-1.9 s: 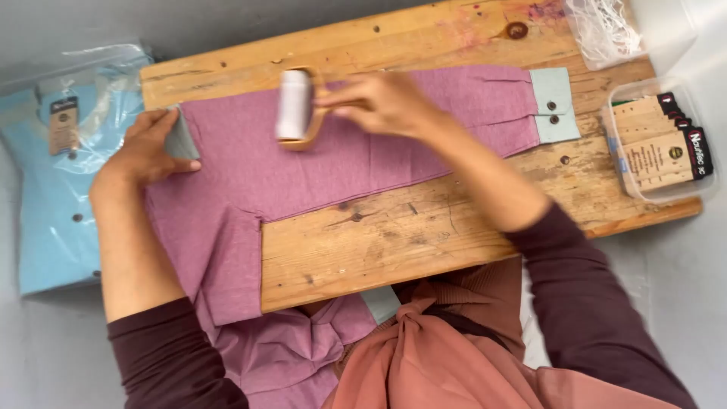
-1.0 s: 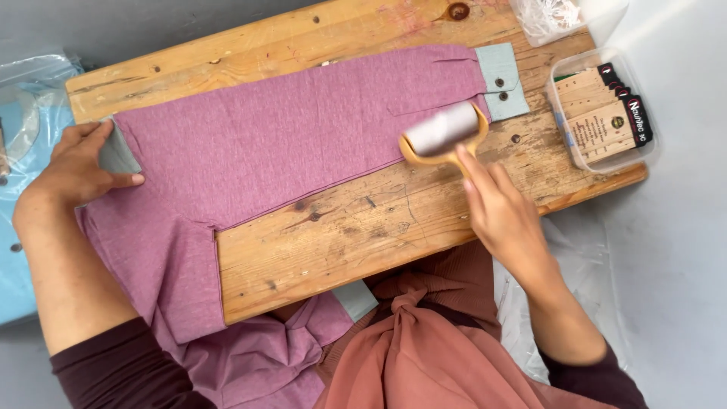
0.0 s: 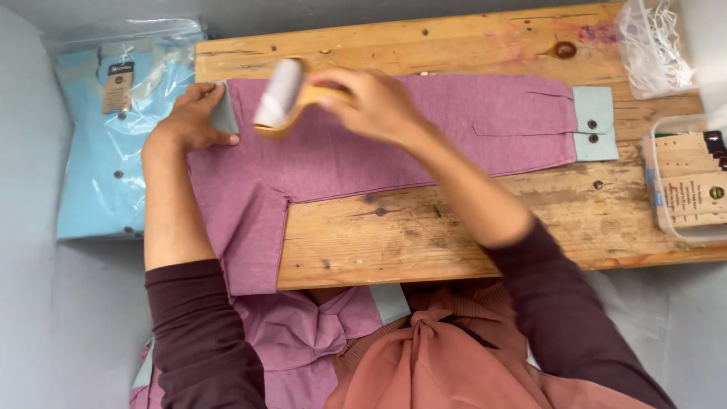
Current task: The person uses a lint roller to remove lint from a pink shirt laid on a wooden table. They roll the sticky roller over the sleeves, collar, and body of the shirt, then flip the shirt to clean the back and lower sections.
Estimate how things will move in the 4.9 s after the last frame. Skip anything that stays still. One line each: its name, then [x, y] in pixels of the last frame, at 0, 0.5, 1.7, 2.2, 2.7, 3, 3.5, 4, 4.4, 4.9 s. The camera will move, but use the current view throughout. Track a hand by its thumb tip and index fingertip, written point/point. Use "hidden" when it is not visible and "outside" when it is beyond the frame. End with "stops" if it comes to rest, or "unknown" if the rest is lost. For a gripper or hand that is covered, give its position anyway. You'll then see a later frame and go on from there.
lint roller with yellow handle: [290, 98] [498, 100] [280, 103] [376, 181] [260, 118] [374, 200] [294, 92] [392, 139] [381, 146] [372, 100]
left hand: [236, 141]/[219, 86] [234, 141]/[218, 86] [231, 148]/[214, 86] [232, 146]/[213, 87] [226, 151]/[213, 88] [228, 150]/[214, 89] [226, 151]/[209, 90] stops
right hand: [321, 97]/[308, 82] [544, 94]/[533, 80] [317, 128]/[288, 106] [418, 218]/[397, 187] [296, 141]/[273, 121] [417, 234]/[395, 203] [318, 101]/[305, 92] [427, 139]/[406, 135] [413, 143]/[400, 139] [396, 103]/[377, 97]

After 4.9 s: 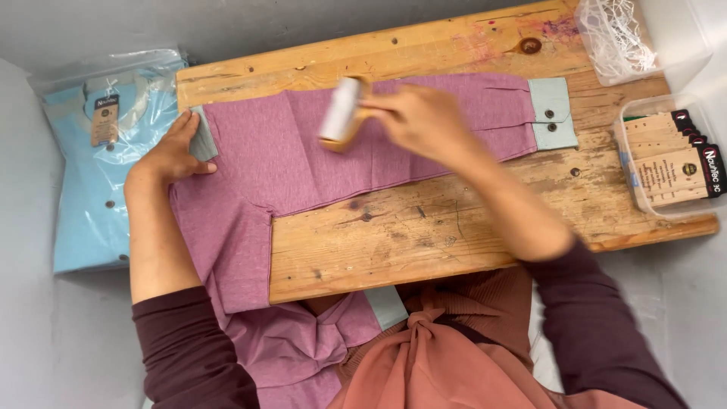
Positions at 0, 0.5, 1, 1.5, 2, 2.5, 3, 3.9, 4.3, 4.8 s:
lint roller with yellow handle: [350, 111] [456, 125] [472, 66] [511, 115] [523, 132] [231, 114] [411, 143] [413, 132] [325, 168] [668, 139]
left hand: [211, 170]/[193, 115] [212, 168]/[193, 112] [212, 168]/[194, 113] [212, 169]/[194, 115] [213, 169]/[194, 115] [221, 172]/[194, 129] [219, 175]/[195, 124] [209, 172]/[193, 121] [208, 172]/[192, 122] [192, 136]/[194, 133]
right hand: [374, 112]/[355, 108] [492, 133]/[476, 121] [484, 99]/[486, 67] [528, 150]/[527, 118] [554, 166]/[545, 135] [254, 134]/[239, 120] [441, 144]/[430, 140] [449, 132]/[430, 125] [351, 163]/[337, 158] [686, 193]/[707, 162]

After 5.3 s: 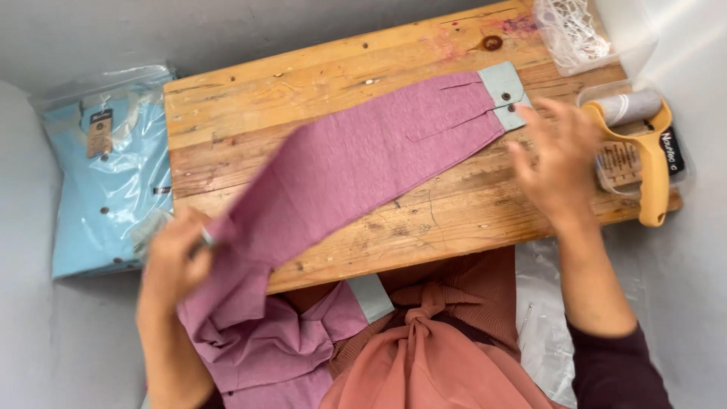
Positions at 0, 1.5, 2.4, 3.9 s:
pink shirt with grey trim: [261, 239] [323, 322] [431, 319] [467, 215]
left hand: [196, 252]/[215, 237] [218, 342]/[216, 340] [424, 314]/[403, 304] [221, 168]/[204, 156]
right hand: [513, 141]/[517, 109] [379, 320]/[382, 324] [542, 266]/[573, 227] [486, 89]/[509, 59]

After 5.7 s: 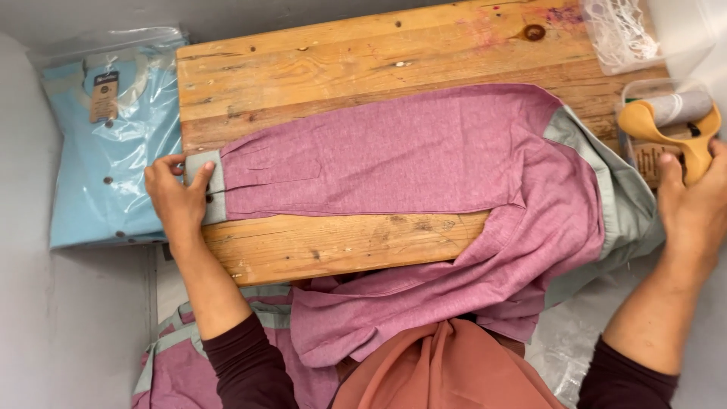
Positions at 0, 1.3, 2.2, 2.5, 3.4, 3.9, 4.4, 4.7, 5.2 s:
lint roller with yellow handle: [679, 123] [338, 163] [325, 170] [507, 165] [532, 116] [408, 113] [376, 138] [283, 122] [447, 169]
pink shirt with grey trim: [511, 222] [498, 256] [530, 195] [500, 226] [505, 220] [498, 222] [496, 225] [505, 184] [495, 229]
left hand: [207, 163]/[182, 160] [193, 146]/[180, 153] [186, 149]/[179, 153] [183, 147]/[177, 154] [187, 147]/[179, 160] [184, 146]/[178, 160] [185, 144]/[180, 157] [187, 144]/[181, 156] [187, 154]/[177, 153]
right hand: [668, 158]/[703, 147] [366, 166]/[365, 160] [360, 172]/[355, 165] [540, 168]/[530, 158] [562, 103]/[562, 90] [447, 110]/[439, 95] [402, 142]/[403, 137] [312, 127]/[313, 123] [479, 183]/[472, 166]

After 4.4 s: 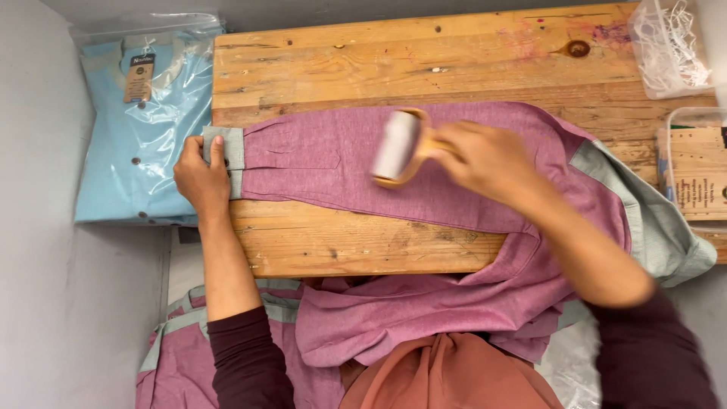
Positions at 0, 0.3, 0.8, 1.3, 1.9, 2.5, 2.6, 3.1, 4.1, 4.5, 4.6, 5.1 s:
lint roller with yellow handle: [404, 147] [314, 123] [473, 184] [343, 172] [375, 172] [475, 159] [413, 177] [497, 138] [525, 130] [475, 123] [540, 138] [325, 164]
pink shirt with grey trim: [517, 244] [531, 204] [516, 248] [538, 225] [512, 264] [520, 243] [521, 243] [515, 239] [516, 245] [513, 245] [512, 245] [526, 224]
left hand: [215, 136]/[208, 148] [216, 136]/[209, 147] [216, 145]/[206, 144] [209, 149]/[192, 123] [207, 147]/[192, 126] [207, 148]/[195, 128] [206, 147]/[195, 129] [205, 147]/[189, 129] [202, 147]/[188, 131] [201, 146]/[184, 133] stops
right hand: [433, 155]/[434, 149] [343, 131]/[344, 126] [509, 203]/[502, 185] [373, 183]/[372, 177] [408, 182]/[404, 164] [512, 158]/[498, 139] [450, 174]/[436, 159] [529, 147]/[522, 123] [553, 128]/[548, 108] [511, 130]/[503, 109] [570, 147]/[570, 119] [351, 173]/[352, 167]

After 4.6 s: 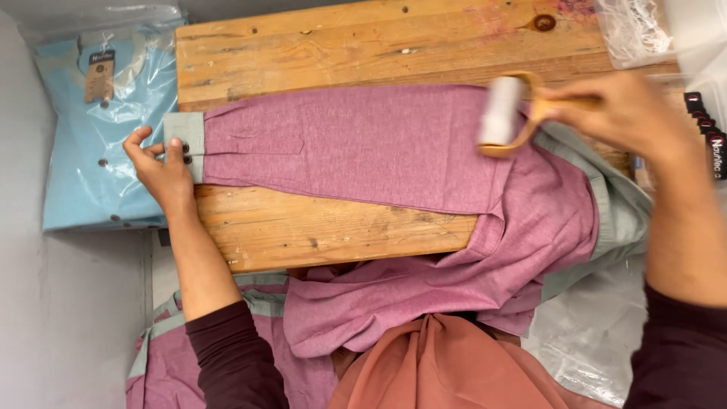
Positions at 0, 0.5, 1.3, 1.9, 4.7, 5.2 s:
lint roller with yellow handle: [512, 111] [299, 150] [261, 149] [455, 133] [695, 126] hidden
pink shirt with grey trim: [494, 222] [506, 200] [503, 201] [493, 226] [274, 363] [393, 223]
right hand: [542, 118]/[541, 90] [326, 159]/[326, 152] [285, 157]/[281, 144] [483, 137]/[475, 117] [435, 311]/[440, 309] unknown

